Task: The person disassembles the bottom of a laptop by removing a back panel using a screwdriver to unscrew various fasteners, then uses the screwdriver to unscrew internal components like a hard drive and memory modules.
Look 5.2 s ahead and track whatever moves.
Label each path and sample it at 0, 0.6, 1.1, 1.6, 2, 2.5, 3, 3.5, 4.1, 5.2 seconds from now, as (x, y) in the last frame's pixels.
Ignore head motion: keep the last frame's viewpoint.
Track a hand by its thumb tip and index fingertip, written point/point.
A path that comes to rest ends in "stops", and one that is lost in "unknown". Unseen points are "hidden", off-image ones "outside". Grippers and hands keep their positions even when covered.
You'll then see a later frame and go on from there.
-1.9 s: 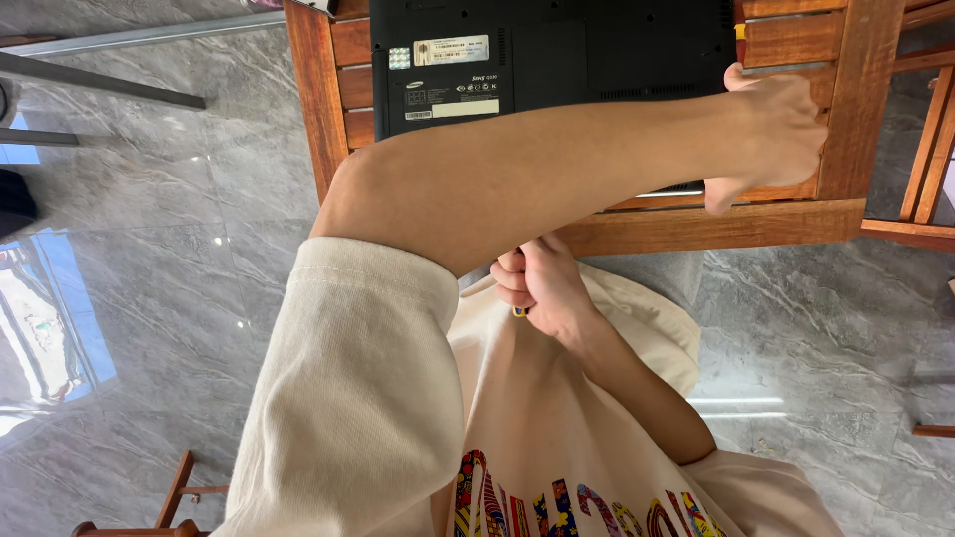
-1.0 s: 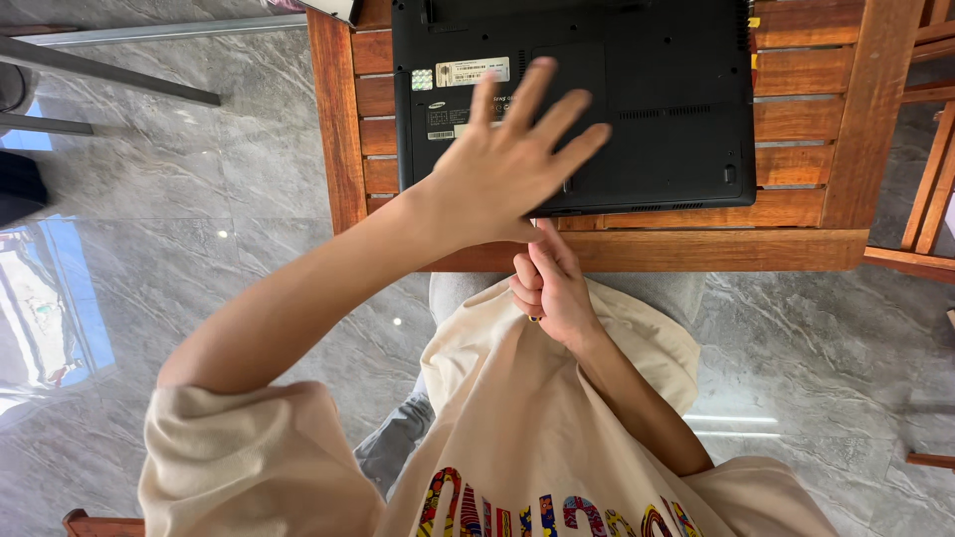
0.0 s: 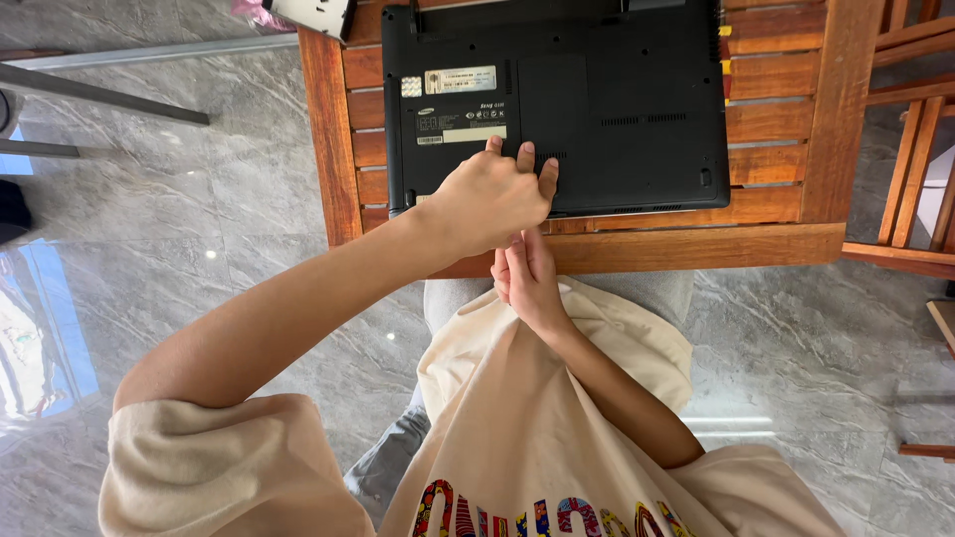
black Samsung laptop: (555, 100) (562, 109) (566, 94) (574, 91) (577, 88) (577, 87) (578, 88) (578, 86) (576, 95) (582, 96)
small yellow and blue screwdriver: (521, 246) (529, 255) (537, 249) (548, 247) (552, 260) (577, 259) (626, 255) (639, 257) (623, 252) (626, 244)
black L-shaped laptop back panel: (603, 155) (610, 159) (621, 131) (624, 110) (626, 106) (627, 112) (631, 112) (634, 109) (631, 119) (636, 120)
left hand: (500, 224)/(546, 169) (461, 227)/(461, 163) (460, 205)/(450, 154) (448, 180)/(440, 129) (449, 176)/(440, 127) (451, 179)/(441, 130) (454, 183)/(445, 135) (455, 186)/(447, 137) (452, 193)/(451, 149) (451, 199)/(454, 145)
right hand: (515, 234)/(492, 224) (527, 240)/(506, 221) (527, 219)/(521, 242) (534, 216)/(495, 196) (539, 246)/(499, 246) (569, 237)/(540, 197) (619, 228)/(588, 183) (631, 228)/(596, 202) (609, 207)/(622, 231) (617, 212)/(589, 186)

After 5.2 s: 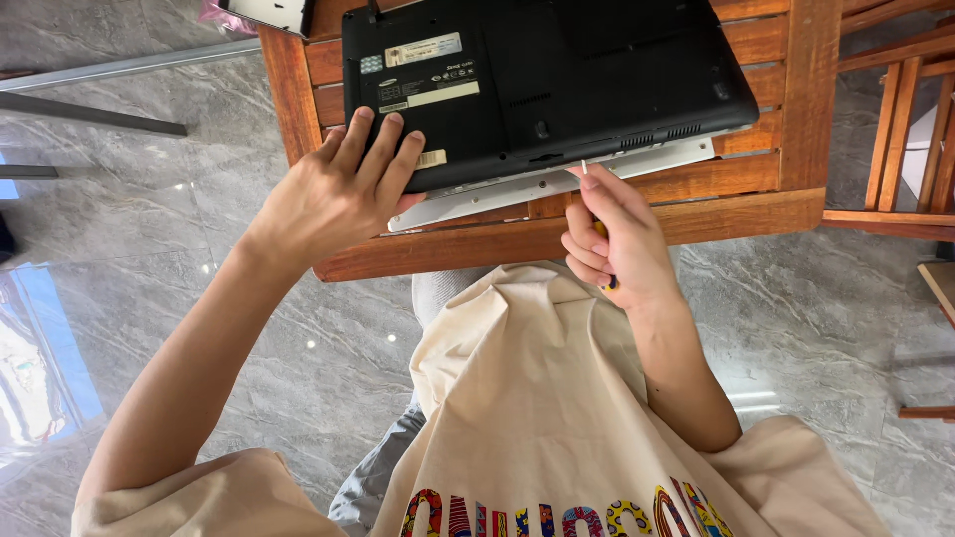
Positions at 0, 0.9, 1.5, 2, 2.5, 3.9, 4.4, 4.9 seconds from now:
black Samsung laptop: (537, 75) (539, 59) (562, 77) (548, 79) (527, 71) (470, 74) (468, 75) (480, 71)
small yellow and blue screwdriver: (598, 224) (552, 240) (553, 204) (605, 211) (580, 218) (570, 124) stops
black L-shaped laptop back panel: (589, 94) (592, 72) (599, 67) (595, 72) (590, 84) hidden hidden hidden
left hand: (415, 189)/(414, 134) (419, 173)/(403, 119) (413, 149)/(396, 100) (422, 163)/(405, 115) (427, 185)/(418, 138) unknown
right hand: (587, 192)/(558, 168) (534, 206)/(502, 165) (537, 175)/(510, 137) (594, 173)/(567, 142) (563, 164)/(550, 179) (533, 72)/(535, 86) (532, 83)/(534, 92) (528, 74)/(533, 86)

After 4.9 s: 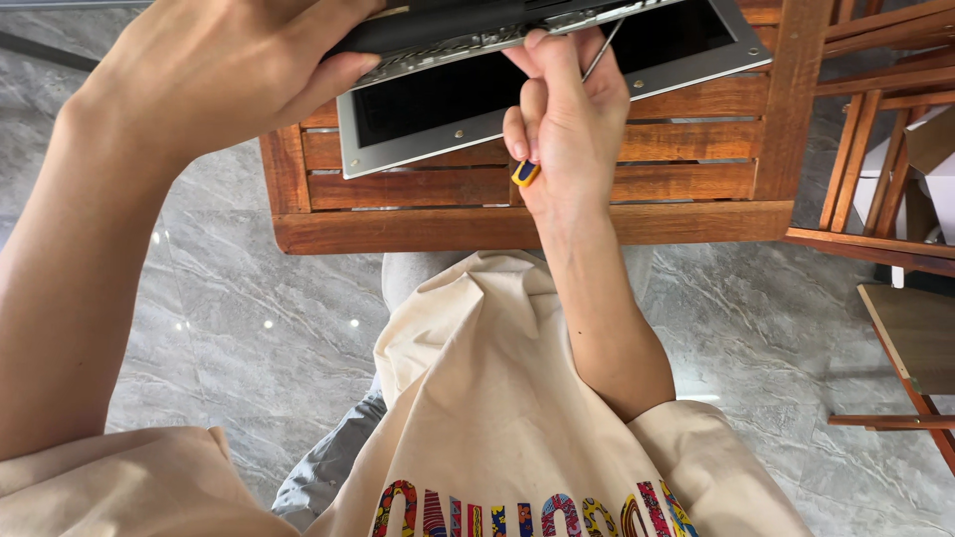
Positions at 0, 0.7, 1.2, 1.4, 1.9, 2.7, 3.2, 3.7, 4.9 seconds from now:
black Samsung laptop: (485, 33) (537, 5) (500, 45) (496, 55) (488, 79) (484, 117) (500, 122) (491, 107) (492, 87)
small yellow and blue screwdriver: (569, 101) (710, 133) (694, 176) (694, 195) (664, 223) (677, 231) (682, 228) (679, 219) (656, 241)
black L-shaped laptop back panel: hidden (600, 11) (559, 90) (551, 106) (537, 144) (534, 172) (541, 171) (538, 162) (533, 148)
left hand: (362, 57)/outside (390, 122)/(387, 65) (399, 172)/(425, 148) (395, 181)/(425, 155) (391, 182)/(418, 168) (406, 190)/(419, 167) (401, 183)/(415, 163) (405, 187)/(416, 165) (428, 187)/(457, 173)
right hand: (534, 42)/(538, 57) (732, 62)/(703, 58) (663, 127)/(685, 105) (653, 146)/(669, 136) (619, 188)/(646, 174) (628, 217)/(651, 193) (633, 217)/(653, 197) (630, 205)/(648, 186) (651, 214)/(633, 197)

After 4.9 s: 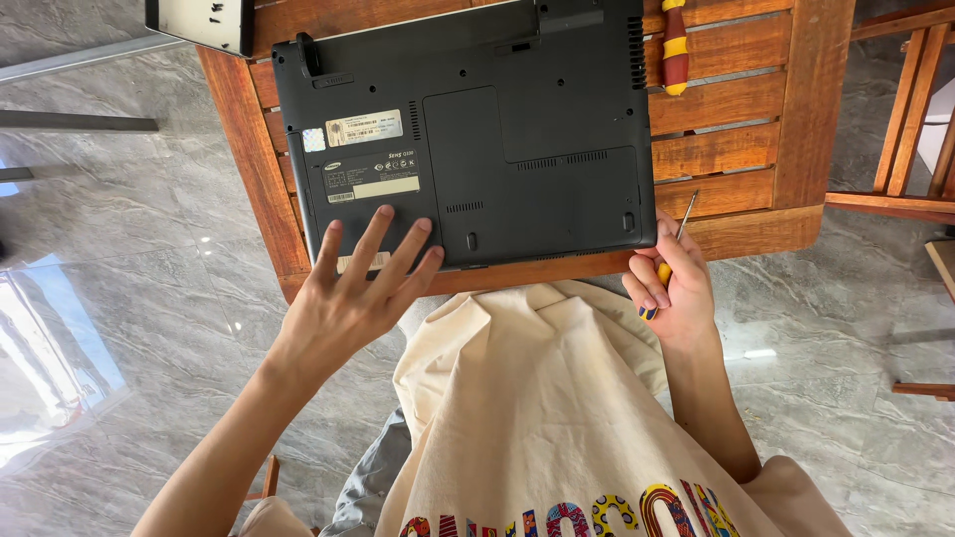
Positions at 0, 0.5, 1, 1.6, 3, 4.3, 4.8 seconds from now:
small yellow and blue screwdriver: (667, 265) (660, 268) (552, 296) (528, 286) (527, 283) (528, 289) (660, 260)
black L-shaped laptop back panel: (519, 194) (512, 197) (526, 187) (530, 184) (533, 180) (553, 173) (481, 164)
left hand: (409, 267)/(436, 250) (424, 270)/(448, 251) (429, 259)/(460, 243) (430, 262)/(460, 248) (434, 256)/(462, 236) (513, 236)/(537, 196) (476, 245)/(508, 230)
right hand: (659, 237)/(638, 219) (649, 240)/(635, 237) (503, 290)/(530, 221) (501, 254)/(508, 224) (509, 247)/(508, 239) (508, 255)/(515, 262) (641, 221)/(648, 200)

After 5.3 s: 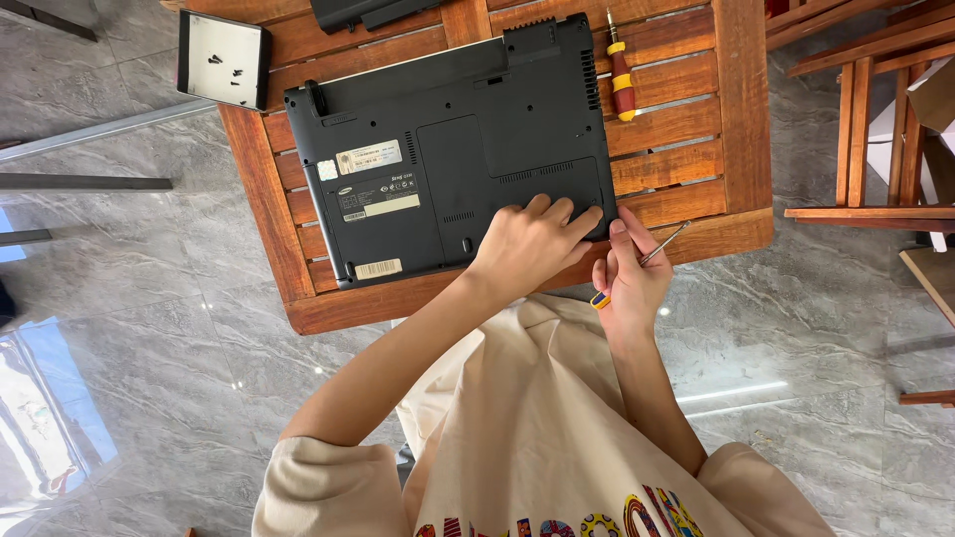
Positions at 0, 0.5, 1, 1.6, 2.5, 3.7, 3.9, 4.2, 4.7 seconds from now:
small yellow and blue screwdriver: (637, 265) (638, 266) (641, 262) (649, 251) (647, 254) (642, 254) (647, 244) (708, 243) (586, 152)
left hand: (579, 244)/(590, 217) (584, 242)/(608, 197) (586, 247)/(598, 203) (587, 240)/(607, 208) (593, 245)/(595, 213) (491, 248)/(513, 204) (484, 251)/(495, 230) (471, 247)/(492, 239) (468, 249)/(489, 248)
right hand: (611, 226)/(617, 212) (611, 227)/(617, 212) (603, 219)/(611, 209) (604, 220)/(610, 213) (605, 225)/(610, 217) (586, 223)/(608, 210) (595, 221)/(612, 208) (689, 217)/(710, 216) (583, 163)/(578, 158)

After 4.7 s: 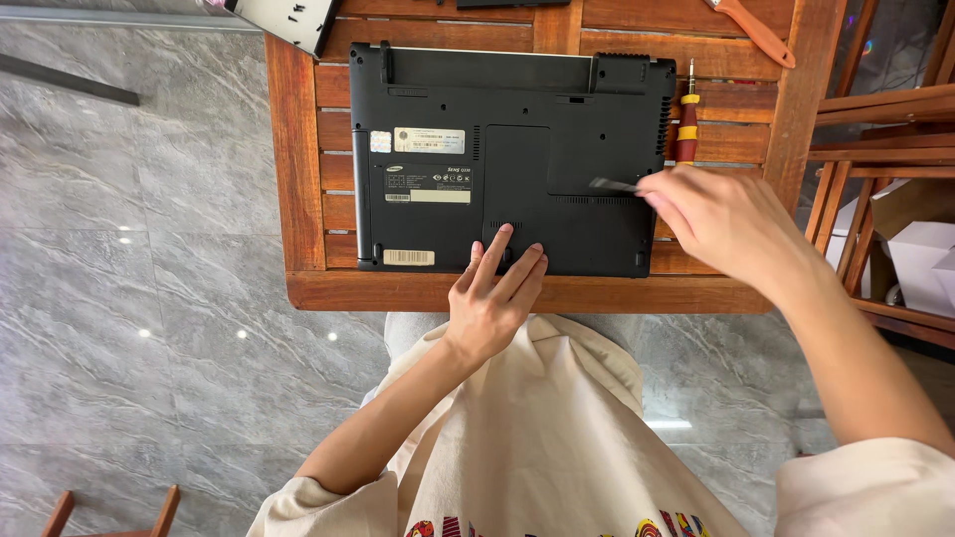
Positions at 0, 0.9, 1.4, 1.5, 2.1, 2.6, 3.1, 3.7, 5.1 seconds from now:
small yellow and blue screwdriver: (657, 191) (623, 161) (612, 178) (612, 189) (608, 183) (648, 188) (678, 208) (665, 284) (801, 257)
black L-shaped laptop back panel: (549, 224) (549, 224) (549, 224) (549, 224) (553, 224) (553, 224) (567, 223) (563, 311) (783, 165)
left hand: (515, 257)/(538, 261) (517, 260)/(537, 266) (533, 270)/(542, 264) (535, 272)/(544, 265) (536, 268)/(542, 267) (533, 265)/(540, 263) (540, 270)/(526, 246) (498, 310)/(499, 303) (436, 274)/(354, 220)
right hand: (652, 200)/(646, 194) (615, 167)/(609, 163) (595, 180)/(625, 194) (599, 186)/(622, 204) (576, 184)/(605, 203) (607, 193)/(614, 197) (644, 226)/(633, 198) (636, 303)/(630, 264) (732, 248)/(811, 227)

